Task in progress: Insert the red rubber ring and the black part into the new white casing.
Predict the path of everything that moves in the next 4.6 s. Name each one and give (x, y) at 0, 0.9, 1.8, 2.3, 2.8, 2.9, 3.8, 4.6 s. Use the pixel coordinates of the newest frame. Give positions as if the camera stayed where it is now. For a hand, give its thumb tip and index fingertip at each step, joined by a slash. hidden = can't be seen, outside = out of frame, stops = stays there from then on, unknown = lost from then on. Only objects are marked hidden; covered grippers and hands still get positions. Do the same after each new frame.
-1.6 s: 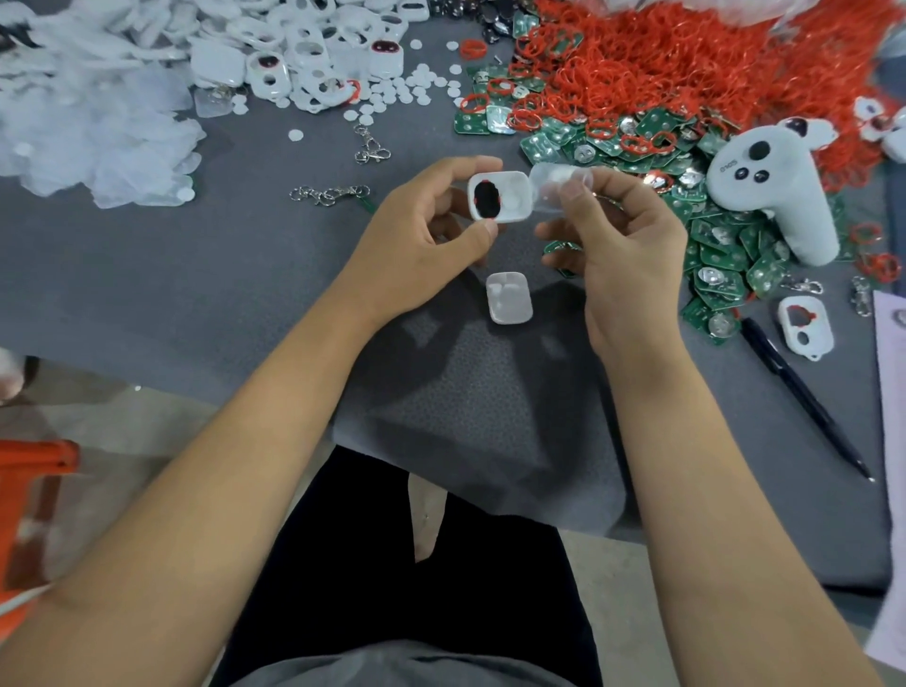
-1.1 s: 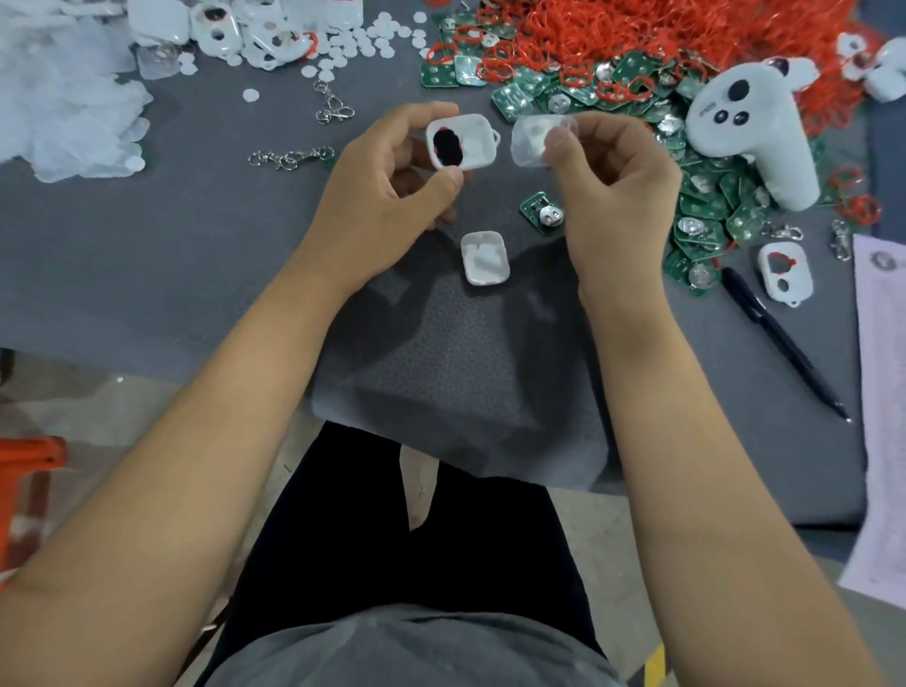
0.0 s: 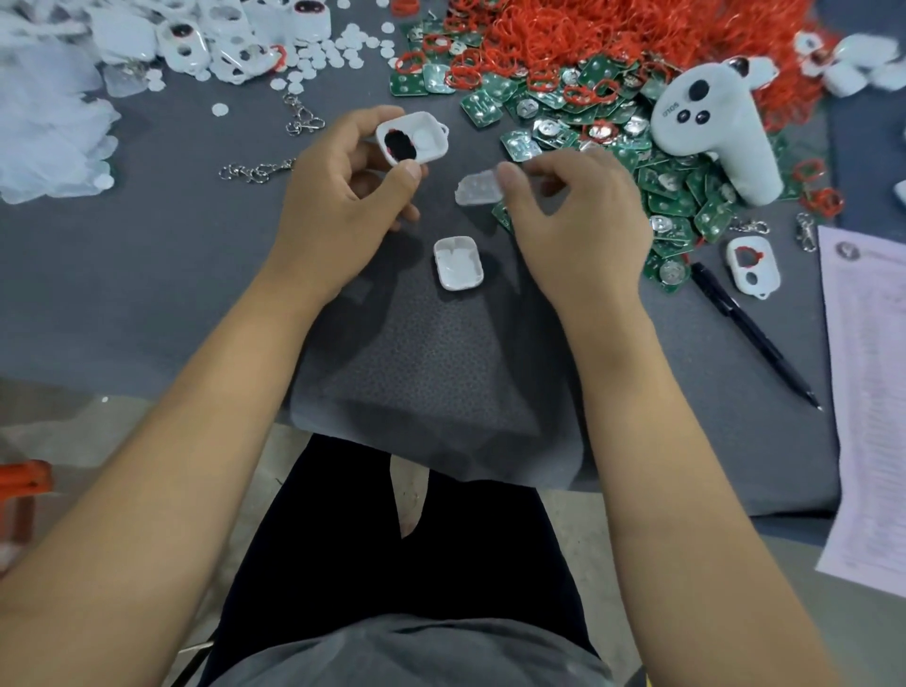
white casing with black oval part: (412, 139) (422, 146) (423, 147) (423, 150) (434, 155) (436, 156) (441, 164) (441, 166)
translucent plastic insert: (480, 188) (479, 193) (479, 193) (479, 193) (528, 106) (498, 89) (438, 163) (440, 166)
green circuit board with coin battery: (503, 215) (505, 180) (534, 226) (529, 227) (524, 228) (524, 228) hidden hidden
left hand: (410, 162)/(403, 119) (416, 173)/(412, 126) (418, 176)/(415, 126) (416, 178)/(415, 126) (423, 185)/(420, 126) (428, 186)/(423, 127) (428, 194)/(431, 132) (431, 196)/(434, 131)
right hand: (512, 158)/(523, 168) (534, 211)/(533, 202) (552, 216)/(554, 209) (494, 188)/(520, 178) (556, 135)/(554, 126) (528, 101)/(522, 97) (475, 146)/(471, 134) (475, 153)/(469, 143)

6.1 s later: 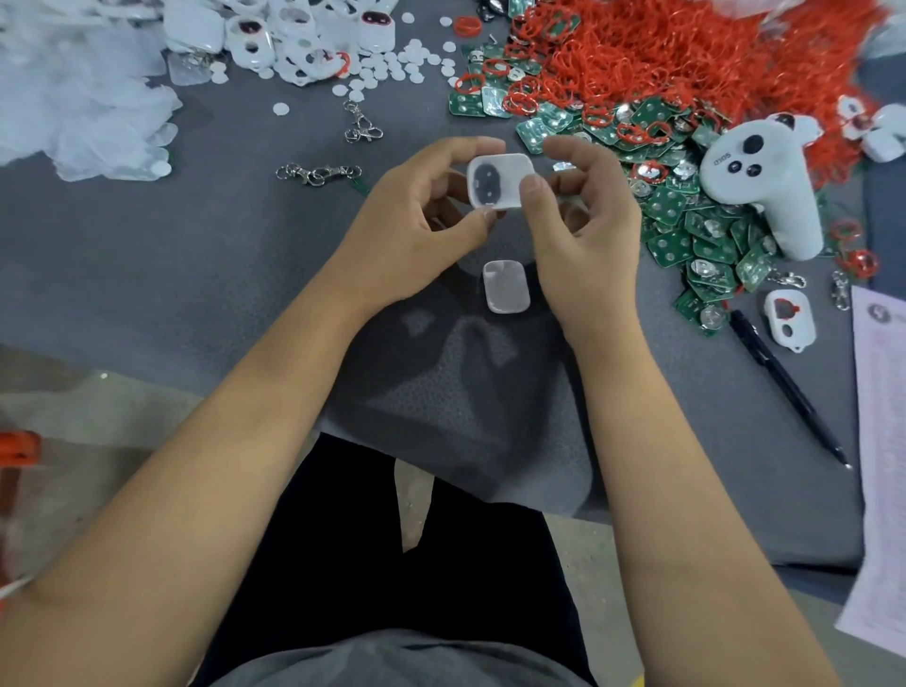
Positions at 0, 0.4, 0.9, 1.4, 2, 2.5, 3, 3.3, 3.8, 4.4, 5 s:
white casing with black oval part: (500, 181) (506, 187) (502, 204) (506, 210) (504, 196) (498, 194) (494, 197) (495, 190) (490, 177) (490, 191) (496, 196)
translucent plastic insert: (501, 181) (506, 187) (503, 206) (506, 211) (502, 199) (496, 195) (493, 197) (494, 189) (489, 177) (481, 190) hidden
green circuit board with coin battery: (579, 258) (579, 258) (579, 258) (579, 258) (579, 258) (579, 258) (579, 258) (574, 256) (573, 170) (512, 181) (501, 194)
left hand: (485, 216)/(494, 155) (487, 222)/(503, 160) (486, 209)/(503, 177) (492, 217)/(506, 186) (485, 200)/(493, 190) (480, 189)/(488, 181) (476, 180)/(488, 182) (478, 177)/(495, 172) (465, 203)/(484, 161) (475, 213)/(486, 159) (476, 216)/(489, 161)
right hand: (539, 183)/(549, 157) (534, 200)/(526, 181) (534, 195)/(520, 184) (532, 201)/(521, 192) (514, 196)/(509, 197) (515, 189)/(514, 181) (615, 268)/(626, 263) (585, 267)/(601, 259) (588, 188)/(589, 208) (518, 189)/(539, 166) (513, 202)/(528, 174)

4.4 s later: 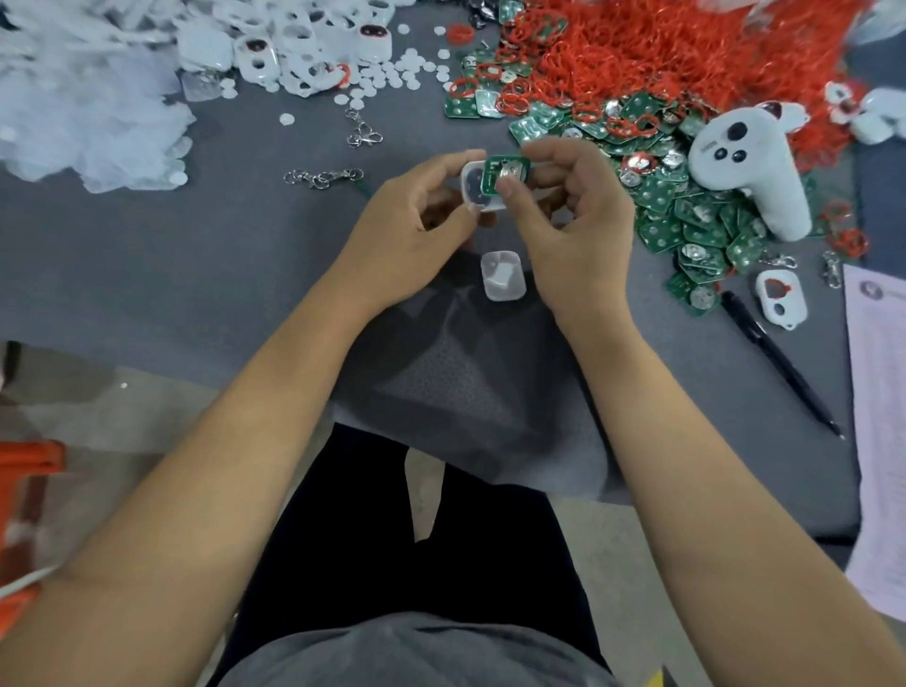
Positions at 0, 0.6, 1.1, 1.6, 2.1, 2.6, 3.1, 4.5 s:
green circuit board with coin battery: (505, 176) (495, 188) (494, 191) (496, 192) (497, 190) (512, 187) (503, 196) (498, 193)
left hand: (471, 206)/(480, 156) (471, 210)/(482, 157) (470, 213)/(482, 159) (470, 213)/(485, 158) (477, 218)/(490, 163) (484, 217)/(493, 166) (483, 220)/(498, 164) (470, 218)/(488, 169)
right hand: (510, 182)/(529, 160) (506, 194)/(519, 168) (505, 197)/(517, 173) (505, 198)/(515, 170) (508, 189)/(519, 182) (528, 193)/(529, 192) (516, 198)/(519, 195) (506, 200)/(527, 192)

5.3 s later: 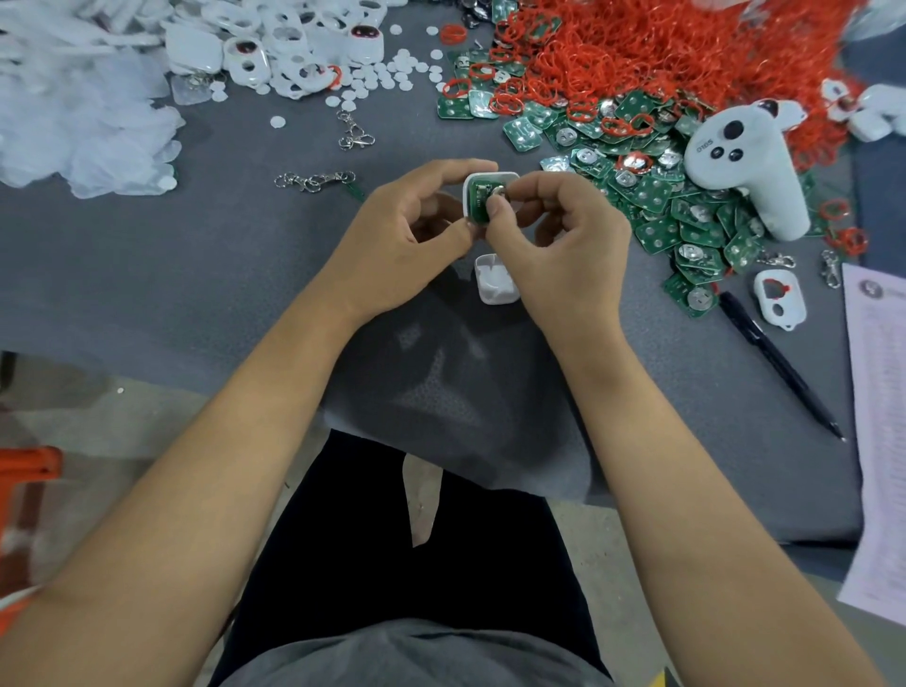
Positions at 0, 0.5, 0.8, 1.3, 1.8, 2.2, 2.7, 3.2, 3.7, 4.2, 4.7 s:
white casing with black oval part: (490, 195) (485, 196) (479, 195) (393, 153) (410, 164) (419, 172) (417, 171) (421, 176) stops
green circuit board with coin battery: (490, 200) (490, 200) (480, 198) (394, 156) (412, 167) (419, 173) (418, 173) (422, 178) stops
left hand: (471, 224)/(488, 173) (468, 224)/(492, 168) (459, 220)/(486, 177) (375, 167)/(394, 145) (385, 178)/(402, 158) (392, 183)/(410, 163) (392, 180)/(413, 161) (398, 181)/(420, 165) stops
right hand: (502, 200)/(509, 196) (503, 204)/(512, 202) (490, 200)/(505, 201) (418, 170)/(429, 159) (424, 184)/(439, 173) (431, 187)/(445, 174) (428, 191)/(445, 173) (436, 190)/(443, 179) stops

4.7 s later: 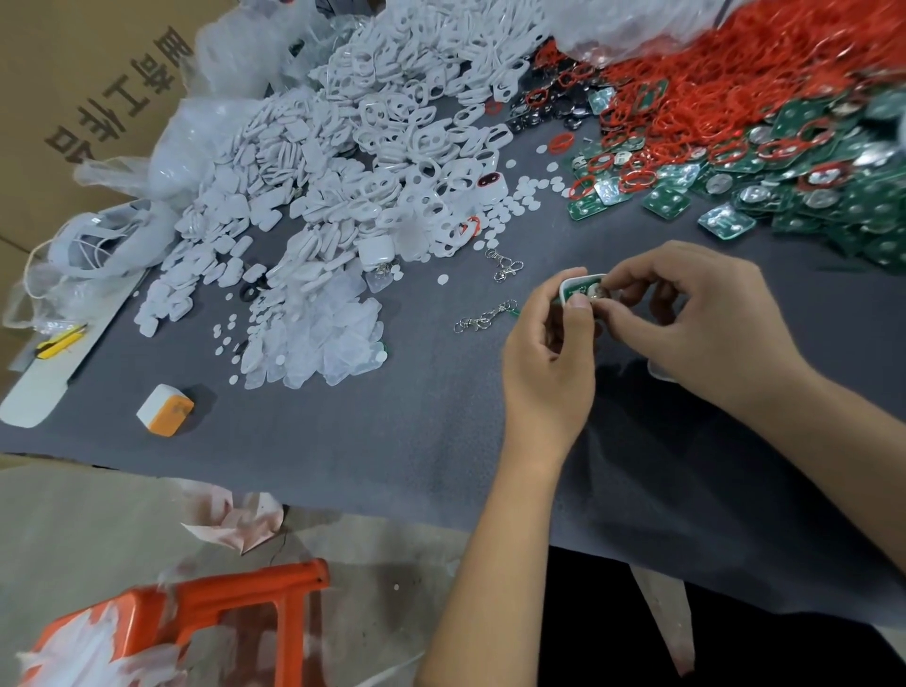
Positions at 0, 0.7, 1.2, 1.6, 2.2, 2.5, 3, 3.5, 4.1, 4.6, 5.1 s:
white casing with black oval part: (585, 290) (585, 290) (585, 290) (587, 289) (590, 281) (589, 282) (593, 291) (598, 289) (605, 285) (598, 281) (595, 282)
green circuit board with coin battery: (589, 292) (586, 292) (589, 291) (592, 290) (594, 283) (593, 284) (597, 293) (601, 296) (607, 290) (605, 287) (649, 254)
left hand: (568, 300)/(580, 277) (567, 301)/(577, 279) (569, 299)/(577, 277) (573, 291)/(584, 272) (561, 287)/(576, 254) (561, 289)/(568, 261) (562, 287)/(588, 269) (574, 298)/(596, 277) (578, 304)/(590, 275) (571, 301)/(585, 271) (559, 296)/(574, 275)
right hand: (605, 306)/(607, 288) (605, 307)/(605, 289) (606, 303)/(609, 289) (606, 303)/(609, 286) (608, 291)/(612, 276) (608, 293)/(615, 278) (610, 293)/(621, 282) (615, 290)/(616, 281) (617, 282)/(624, 274) (593, 299)/(625, 274) (682, 245)/(676, 261)

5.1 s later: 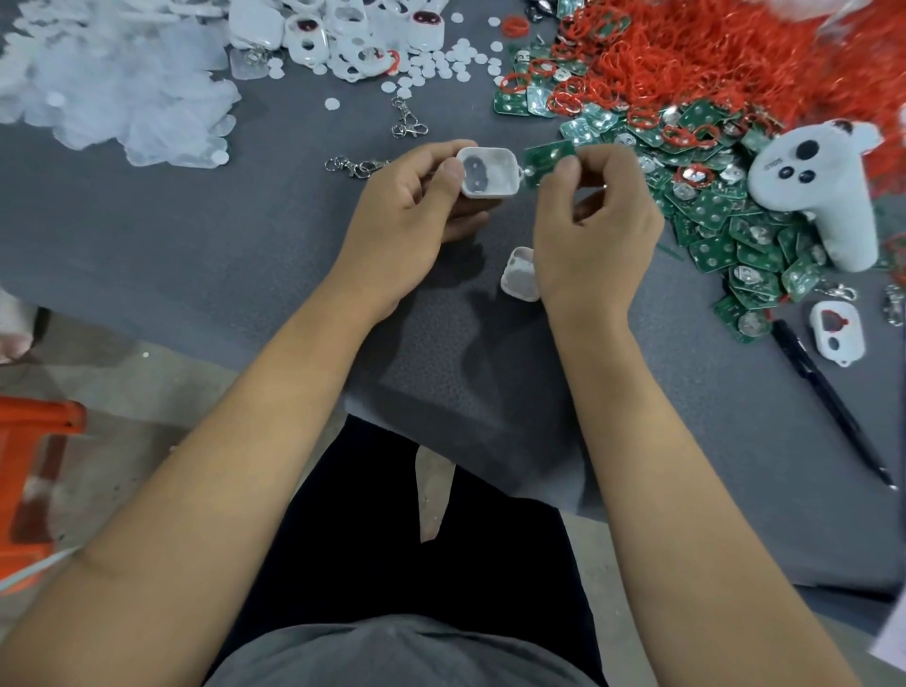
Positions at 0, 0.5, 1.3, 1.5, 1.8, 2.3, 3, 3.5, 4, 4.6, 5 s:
green circuit board with coin battery: (548, 162) (599, 139) (554, 159) (533, 169) (510, 180) (504, 190) (499, 189) (498, 188) (496, 188) (491, 185) (487, 184)
left hand: (450, 168)/(474, 156) (454, 168)/(472, 150) (467, 180)/(482, 166) (465, 186)/(483, 157) (478, 199)/(485, 156) (478, 215)/(483, 163) (478, 217)/(484, 162) (478, 220)/(480, 164) (478, 219)/(482, 164) (469, 207)/(485, 159) (466, 193)/(487, 150)
right hand: (578, 163)/(566, 180) (583, 153)/(600, 167) (559, 167)/(570, 130) (548, 173)/(544, 150) (526, 178)/(527, 167) (532, 178)/(524, 172) (526, 177)/(520, 177) (525, 176)/(519, 182) (519, 175)/(516, 180) (514, 174)/(529, 189) (501, 185)/(513, 178)

